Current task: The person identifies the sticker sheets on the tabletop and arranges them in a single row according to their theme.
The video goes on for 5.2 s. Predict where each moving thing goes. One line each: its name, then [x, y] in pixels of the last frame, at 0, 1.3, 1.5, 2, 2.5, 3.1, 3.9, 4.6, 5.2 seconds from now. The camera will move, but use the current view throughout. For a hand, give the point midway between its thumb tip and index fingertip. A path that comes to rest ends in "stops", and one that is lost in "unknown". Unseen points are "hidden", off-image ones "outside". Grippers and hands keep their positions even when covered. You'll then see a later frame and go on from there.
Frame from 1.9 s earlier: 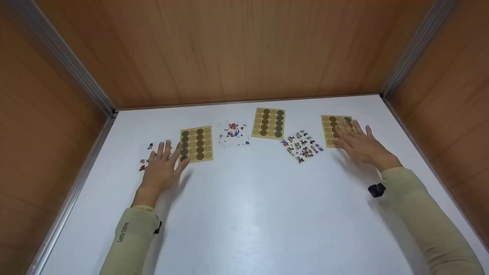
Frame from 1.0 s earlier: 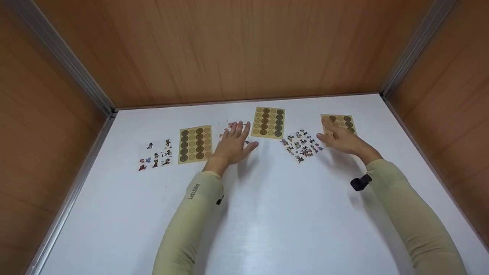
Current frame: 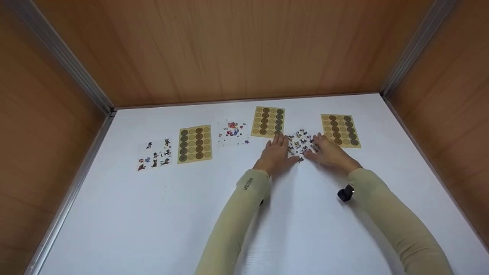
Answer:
clear sticker sheet with many small cartoon figures: [301, 145] [300, 145] [301, 145] [301, 144] [301, 142] [300, 146] [300, 140] [292, 146] [282, 151]
left hand: [288, 146] [289, 147] [289, 147] [290, 147] [292, 145] [288, 142] [288, 146] [273, 145] [266, 149]

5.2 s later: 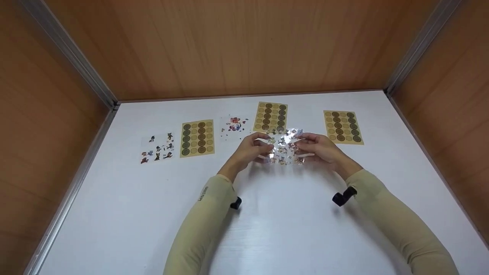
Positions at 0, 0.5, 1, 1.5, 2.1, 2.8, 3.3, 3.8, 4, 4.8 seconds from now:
clear sticker sheet with many small cartoon figures: [284, 146] [274, 150] [252, 154] [220, 165] [187, 176] [173, 188] [167, 193] stops
left hand: [269, 144] [257, 147] [233, 152] [202, 160] [169, 172] [157, 179] [151, 185] stops
right hand: [293, 142] [284, 144] [263, 149] [230, 158] [199, 167] [184, 175] [176, 189] [175, 196] stops

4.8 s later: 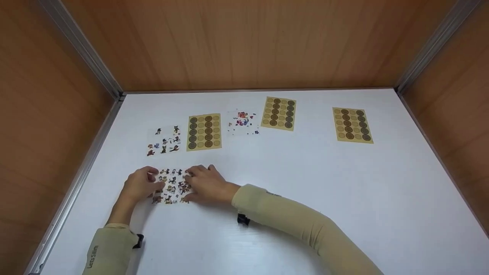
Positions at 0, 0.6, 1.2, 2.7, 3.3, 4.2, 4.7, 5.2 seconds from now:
left hand: [157, 179] [153, 163] [145, 141] [154, 141] [158, 143] [157, 131] stops
right hand: [181, 189] [177, 178] [173, 158] unknown

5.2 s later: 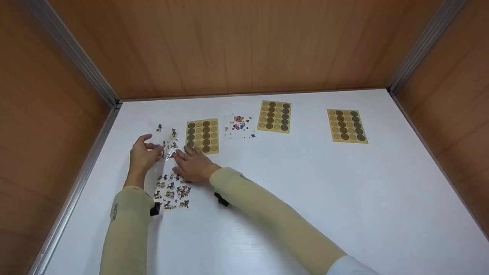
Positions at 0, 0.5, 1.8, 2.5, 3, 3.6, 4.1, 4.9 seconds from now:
clear sticker sheet with a few dark cartoon figures: [164, 140] [159, 137] [235, 152] [233, 159] [224, 177] [217, 185] stops
left hand: [153, 141] [154, 140] [224, 155] [217, 159] [207, 173] [199, 175] [200, 178] [205, 185]
right hand: [170, 161] [171, 150] [241, 147] [242, 153] [234, 166] [228, 181] [227, 189] [228, 188]

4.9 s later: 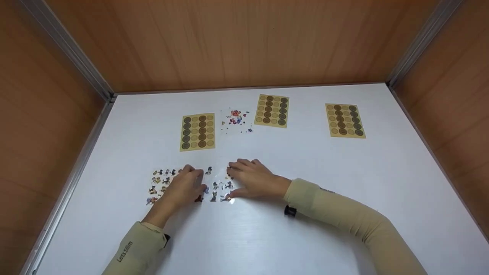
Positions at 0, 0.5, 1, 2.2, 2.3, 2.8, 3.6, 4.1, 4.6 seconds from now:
left hand: [201, 180] [201, 183] [200, 182] [223, 122] [224, 119] [228, 121] stops
right hand: [224, 183] [223, 184] [224, 184] [247, 120] stops

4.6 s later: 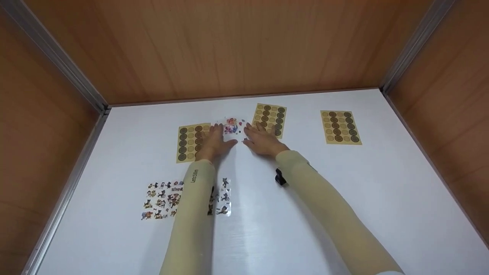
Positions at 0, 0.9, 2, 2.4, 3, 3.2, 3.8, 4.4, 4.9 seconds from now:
clear sticker sheet with colorful red and blue designs: [231, 129] [233, 128] [237, 127] [240, 126] [241, 125] [242, 127] [241, 127] [246, 122] [258, 145]
left hand: [224, 132] [225, 131] [230, 129] [233, 123] [230, 120] [232, 124] [231, 128] [234, 123] [244, 142]

